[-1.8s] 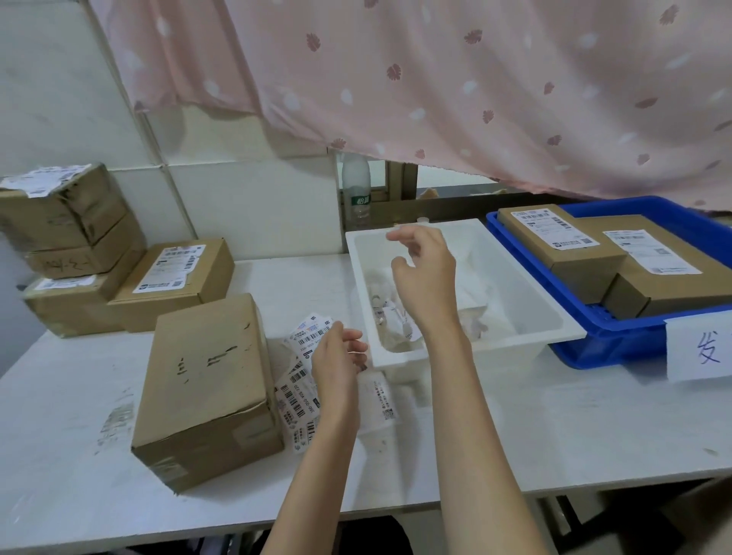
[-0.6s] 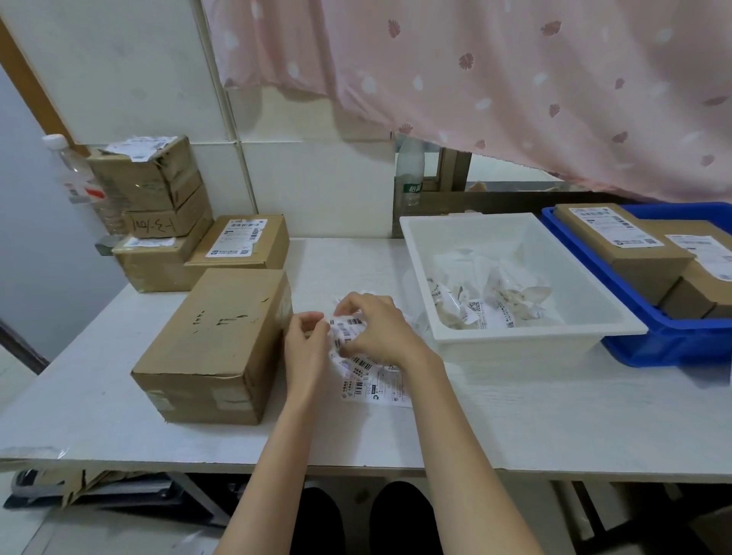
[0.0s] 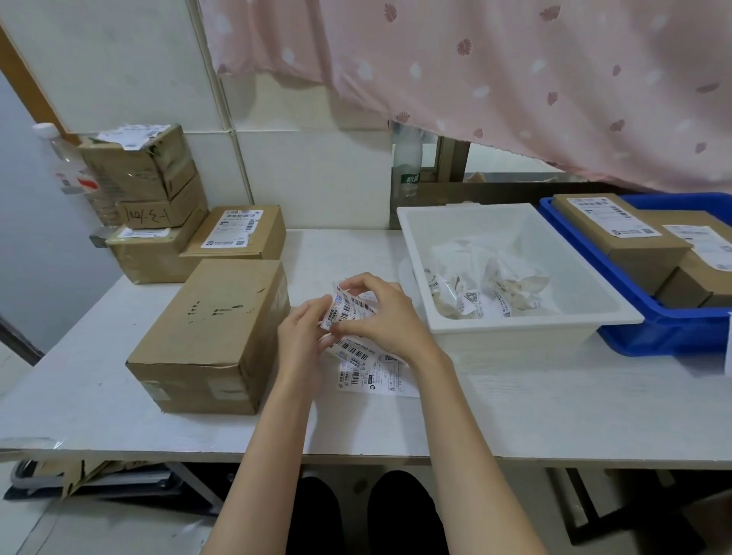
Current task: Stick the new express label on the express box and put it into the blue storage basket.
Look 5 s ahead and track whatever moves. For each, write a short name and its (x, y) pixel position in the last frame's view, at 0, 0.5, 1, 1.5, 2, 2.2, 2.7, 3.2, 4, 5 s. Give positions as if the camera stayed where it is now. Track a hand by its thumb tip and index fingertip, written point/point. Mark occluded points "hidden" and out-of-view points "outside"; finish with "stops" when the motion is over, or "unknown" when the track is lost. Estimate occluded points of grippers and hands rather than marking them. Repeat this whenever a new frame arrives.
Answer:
new white express label: (349, 311) (350, 310) (353, 316) (353, 312) (356, 320) (354, 307) (386, 275) (442, 257) (377, 297) (361, 286)
translucent label backing paper: hidden hidden hidden hidden (335, 302) (335, 304) (345, 303) (370, 299) hidden hidden
left hand: (331, 299)/(340, 300) (327, 299)/(332, 309) (341, 307)/(341, 316) (340, 299)/(346, 307) (340, 303)/(347, 310) (337, 304)/(346, 317) (315, 336)/(315, 335) (307, 336)/(327, 322) (386, 294)/(366, 283) (330, 282)/(330, 283)
right hand: (329, 325)/(339, 284) (330, 323)/(348, 292) (336, 304)/(348, 309) (336, 313)/(342, 309) (353, 307)/(347, 312) (362, 300)/(353, 308) (416, 256)/(417, 239) (480, 256)/(465, 235) (409, 260)/(391, 249) (380, 273)/(384, 280)

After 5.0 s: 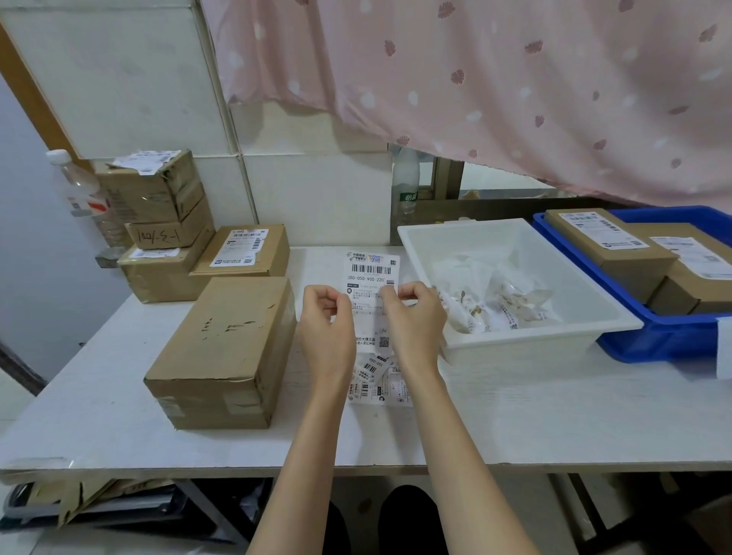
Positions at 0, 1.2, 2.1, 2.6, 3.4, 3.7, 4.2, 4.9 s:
taped cardboard box with black marks: (223, 350) (223, 350) (223, 350) (223, 350) (223, 350) (241, 365) stops
new white express label: (371, 300) (224, 297) (248, 311) (250, 316) (256, 320) (258, 324) (258, 330) (259, 330)
left hand: (340, 297)/(340, 298) (201, 295)/(190, 295) (230, 308)/(218, 306) (228, 311)/(233, 296) (253, 308)/(228, 306) (254, 310)/(232, 276) (245, 314)/(247, 294) (237, 299)/(231, 300)
right hand: (387, 288)/(391, 294) (246, 295)/(248, 289) (280, 301)/(267, 298) (283, 300)/(284, 281) (284, 306)/(291, 285) (271, 308)/(293, 287) (273, 305)/(293, 294) (276, 280)/(299, 298)

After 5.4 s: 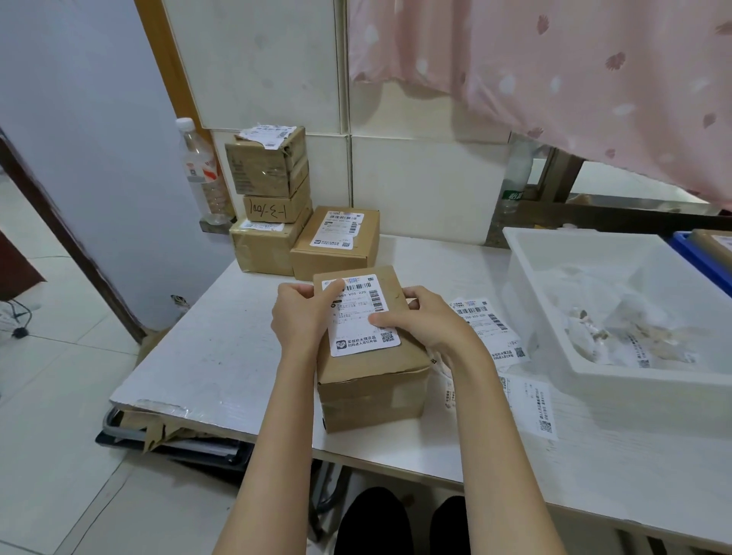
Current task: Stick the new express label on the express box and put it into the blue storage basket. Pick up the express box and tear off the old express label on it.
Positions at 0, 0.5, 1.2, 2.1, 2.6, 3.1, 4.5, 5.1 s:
taped cardboard box with black marks: (368, 352) (367, 350) (360, 349) outside outside outside hidden hidden
new white express label: (358, 314) (359, 311) (354, 309) outside outside outside hidden hidden
flat brown cardboard box: (336, 240) (336, 240) (336, 240) (336, 240) hidden hidden (340, 255) (355, 263)
old white express label: (337, 229) (337, 229) (337, 229) hidden hidden hidden (337, 230) (352, 240)
left hand: (338, 276)/(315, 289) (367, 313)/(323, 288) (357, 331)/(328, 332) outside outside outside (305, 221)/(285, 257) (337, 251)/(308, 264)
right hand: (368, 317)/(390, 295) (373, 324)/(402, 295) (385, 328)/(399, 331) outside outside outside (362, 229)/(382, 247) (380, 247)/(390, 253)

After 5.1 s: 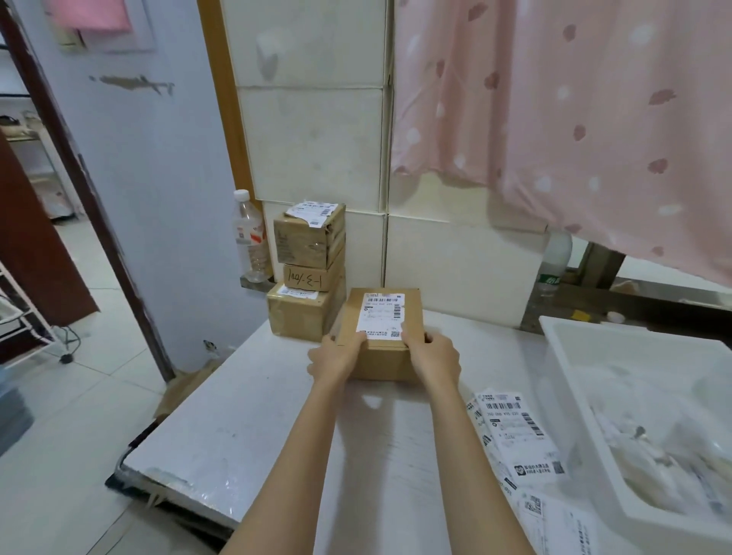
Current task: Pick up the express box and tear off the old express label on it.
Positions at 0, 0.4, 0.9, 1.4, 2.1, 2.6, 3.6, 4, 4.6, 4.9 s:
flat brown cardboard box: (382, 332) (389, 376) (392, 403) (388, 414) (402, 449) (400, 447) (400, 452) (397, 454) stops
old white express label: (381, 316) (390, 371) (397, 405) (393, 407) (402, 443) (401, 446) (405, 450) (404, 452) (412, 455) (408, 457)
left hand: (364, 327)/(335, 335) (372, 399)/(351, 392) (368, 417)/(346, 426) (355, 358)/(344, 349) (362, 389)/(367, 383) (367, 391)/(369, 381) (371, 393)/(374, 386) stops
right hand: (407, 327)/(418, 333) (423, 394)/(429, 392) (440, 428)/(456, 426) (395, 381)/(394, 355) (389, 384)/(378, 384) (389, 387)/(378, 388) (395, 394)/(384, 389) (387, 386)/(381, 386) (404, 405)/(391, 379) (401, 394)/(397, 392)

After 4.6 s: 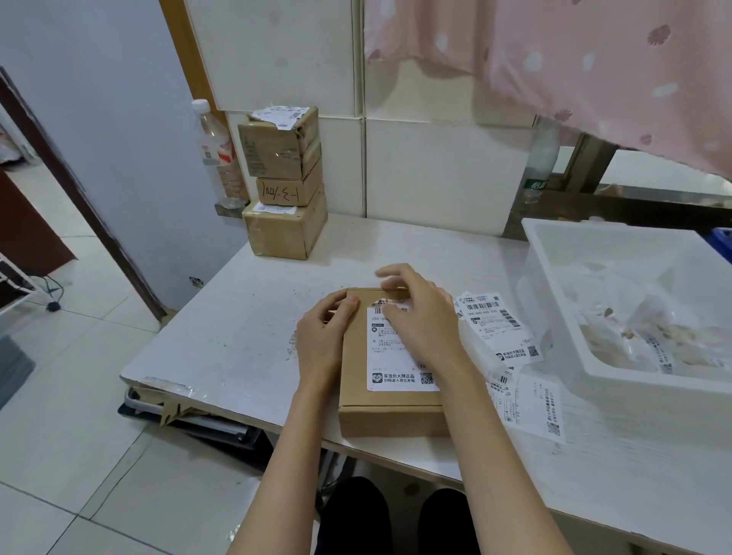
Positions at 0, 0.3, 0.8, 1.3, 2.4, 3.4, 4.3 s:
right hand: (387, 303)/(373, 280) (384, 293)/(380, 293) (379, 299)/(375, 286) (383, 300)/(377, 303) (392, 296)/(378, 293) (407, 308)/(402, 275) (408, 299)/(401, 300)

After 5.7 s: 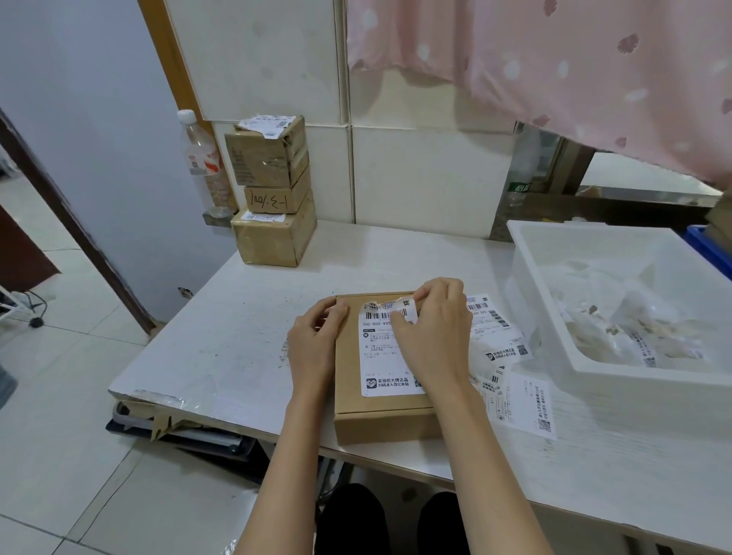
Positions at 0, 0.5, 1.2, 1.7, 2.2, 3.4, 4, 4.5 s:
right hand: (398, 309)/(415, 290) (374, 317)/(360, 319) (381, 314)/(371, 312) (346, 333)/(380, 341) (377, 330)/(385, 337) (364, 301)/(399, 330) (402, 309)/(396, 306) (404, 305)/(398, 296)

